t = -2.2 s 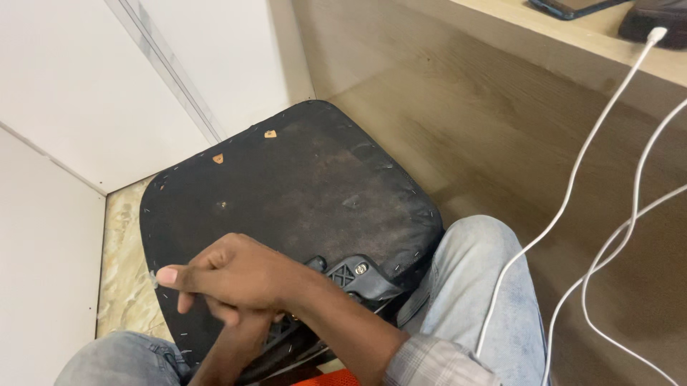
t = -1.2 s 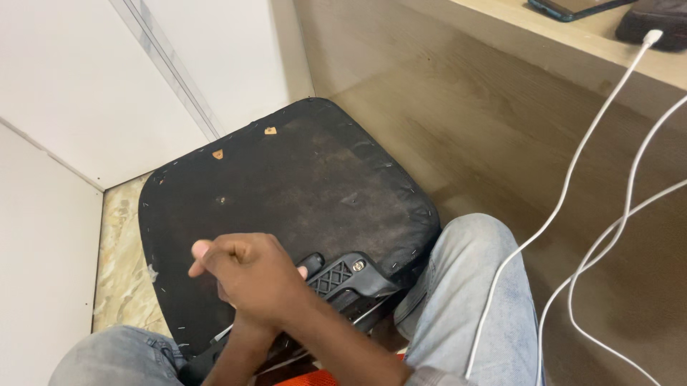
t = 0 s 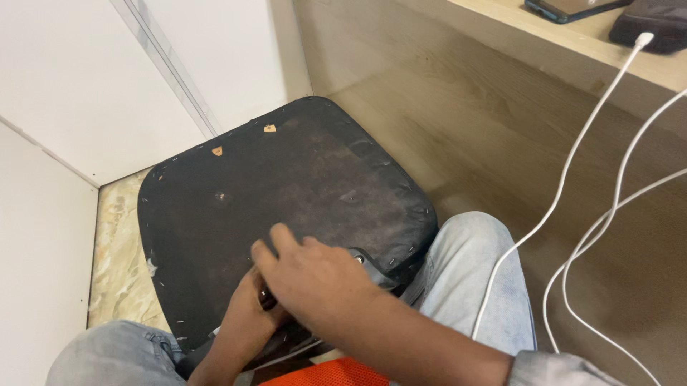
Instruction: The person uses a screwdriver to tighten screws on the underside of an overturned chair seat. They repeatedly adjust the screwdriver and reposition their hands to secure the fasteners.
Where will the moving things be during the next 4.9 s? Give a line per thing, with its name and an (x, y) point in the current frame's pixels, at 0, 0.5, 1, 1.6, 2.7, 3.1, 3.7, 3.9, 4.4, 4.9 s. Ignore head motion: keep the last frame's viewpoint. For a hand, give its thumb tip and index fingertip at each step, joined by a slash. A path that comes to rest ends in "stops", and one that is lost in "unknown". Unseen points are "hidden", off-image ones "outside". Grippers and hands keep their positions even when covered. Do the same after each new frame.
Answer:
red and black screwdriver: (266, 297) (274, 281) (267, 306) hidden hidden hidden hidden hidden hidden hidden
left hand: (292, 304)/(279, 276) (284, 309)/(281, 289) (287, 328)/(272, 282) (291, 299)/(287, 302) (288, 309)/(286, 295) (278, 319)/(280, 311) (281, 308)/(279, 288) (281, 306)/(280, 297) (282, 309)/(280, 298) (288, 309)/(282, 288)
right hand: (288, 293)/(271, 255) (270, 311)/(243, 279) (274, 308)/(291, 304) (248, 317)/(275, 292) (228, 245)/(237, 310) (197, 284)/(241, 328) (230, 237)/(233, 290) (196, 280)/(220, 321) (197, 268)/(214, 305) (267, 225)/(252, 267)

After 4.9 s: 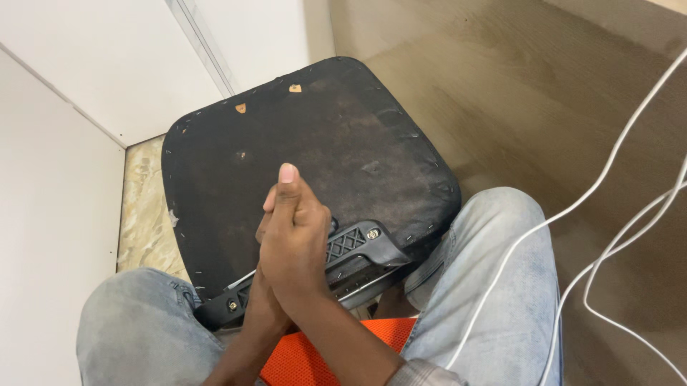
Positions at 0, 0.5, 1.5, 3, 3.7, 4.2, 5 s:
red and black screwdriver: hidden hidden (374, 206) (330, 226) (361, 206) stops
black-handled screwdriver: (247, 278) (247, 278) (291, 235) (265, 229) (240, 206) stops
left hand: (304, 269)/(297, 248) (297, 260)/(295, 250) (290, 241)/(288, 231) (277, 232)/(263, 217) (332, 72)/(315, 44) outside (330, 5)/outside
right hand: (288, 174)/(271, 218) (243, 204)/(243, 244) (400, 168)/(411, 150) (355, 208)/(357, 206) (371, 60)/(376, 49) outside outside

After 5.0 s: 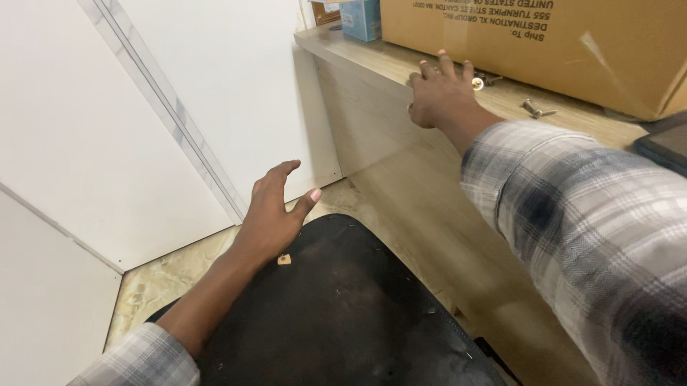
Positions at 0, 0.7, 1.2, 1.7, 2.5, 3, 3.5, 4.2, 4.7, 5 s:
small metal screw: hidden hidden hidden hidden (341, 336) outside hidden hidden outside outside
left hand: (316, 192)/(294, 163) (314, 208)/(301, 183) (318, 214)/(313, 201) (313, 242)/(312, 233) outside/(296, 372) outside outside outside outside outside
right hand: (412, 107)/(410, 76) (412, 93)/(425, 77) (408, 94)/(413, 76) (414, 87)/(409, 75) (343, 325)/(348, 319) outside outside outside outside outside

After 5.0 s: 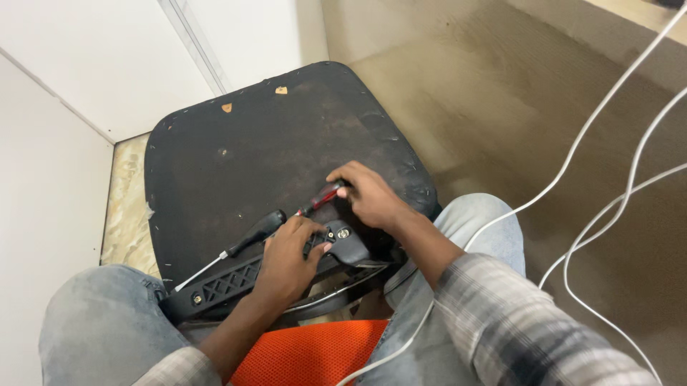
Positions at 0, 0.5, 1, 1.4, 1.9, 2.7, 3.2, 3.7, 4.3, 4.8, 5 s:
red and black screwdriver: (317, 203) (372, 147) (365, 161) (365, 149) (327, 178) (330, 185) (330, 189) (318, 180) (309, 186) stops
left hand: (329, 248)/(324, 231) (332, 235)/(330, 225) stops
right hand: (338, 191)/(329, 178) (380, 119)/(394, 95) (359, 167)/(370, 127) (367, 149)/(377, 103) (331, 174)/(329, 127) (336, 179)/(329, 133) (335, 188)/(330, 146) (319, 186)/(315, 138) (309, 196)/(303, 165) (320, 199)/(287, 168) (307, 189)/(299, 153)

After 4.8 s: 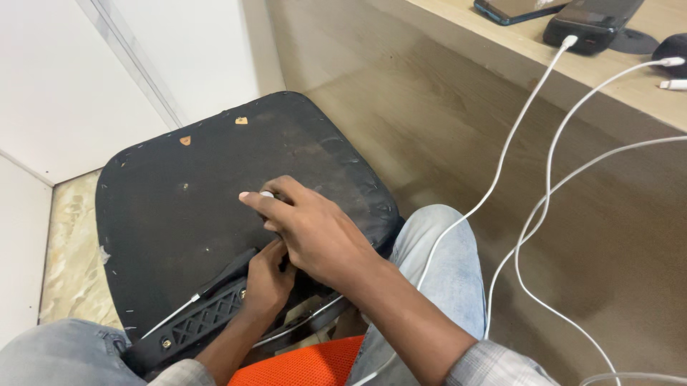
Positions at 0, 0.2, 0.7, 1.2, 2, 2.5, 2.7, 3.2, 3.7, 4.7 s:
red and black screwdriver: (269, 206) (273, 208) (257, 216) (272, 205) (269, 209) (280, 203) (281, 202) (252, 228) (267, 205) (267, 208)
left hand: (295, 262)/(296, 243) (297, 260)/(297, 247) (294, 256)/(296, 247) (297, 261)/(297, 245) (292, 261)/(296, 248) (292, 260)/(294, 243) (293, 258)/(295, 245) (294, 258)/(293, 252) (285, 251)/(294, 246) (297, 250)/(298, 244)
right hand: (277, 226)/(244, 200) (265, 217)/(255, 184) (273, 239)/(227, 206) (270, 226)/(255, 194) (267, 227)/(250, 190) (263, 221)/(261, 182) (270, 223)/(248, 170) (267, 246)/(219, 216) (257, 220)/(250, 190) (282, 238)/(247, 200)

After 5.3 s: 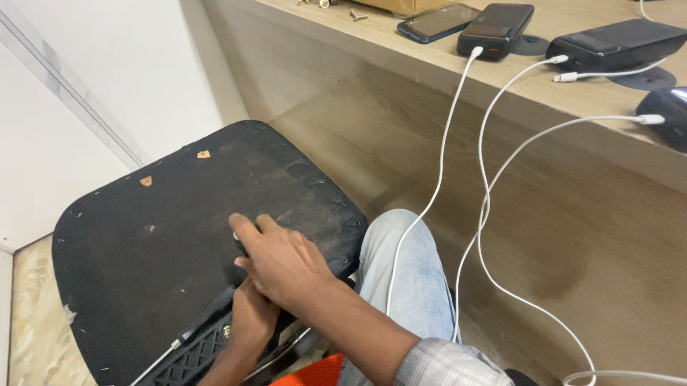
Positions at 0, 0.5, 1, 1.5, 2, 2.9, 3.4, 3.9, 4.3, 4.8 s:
red and black screwdriver: (240, 244) (243, 253) (235, 239) (227, 252) hidden hidden hidden hidden hidden hidden
left hand: (274, 282)/(274, 275) (275, 283)/(269, 275) (269, 255)/(268, 253) (250, 245)/(260, 247) (247, 242)/(257, 243) (269, 244)/(265, 234) (271, 258)/(268, 250) (258, 248)/(253, 240) (257, 248)/(244, 241) (253, 249)/(258, 243)
right hand: (242, 260)/(236, 221) (236, 265)/(225, 227) (235, 268)/(196, 221) (219, 264)/(205, 220) (228, 266)/(213, 249) (223, 222)/(238, 223) (222, 242)/(239, 236) (216, 253)/(233, 252) (210, 246)/(232, 249) (189, 266)/(218, 256)

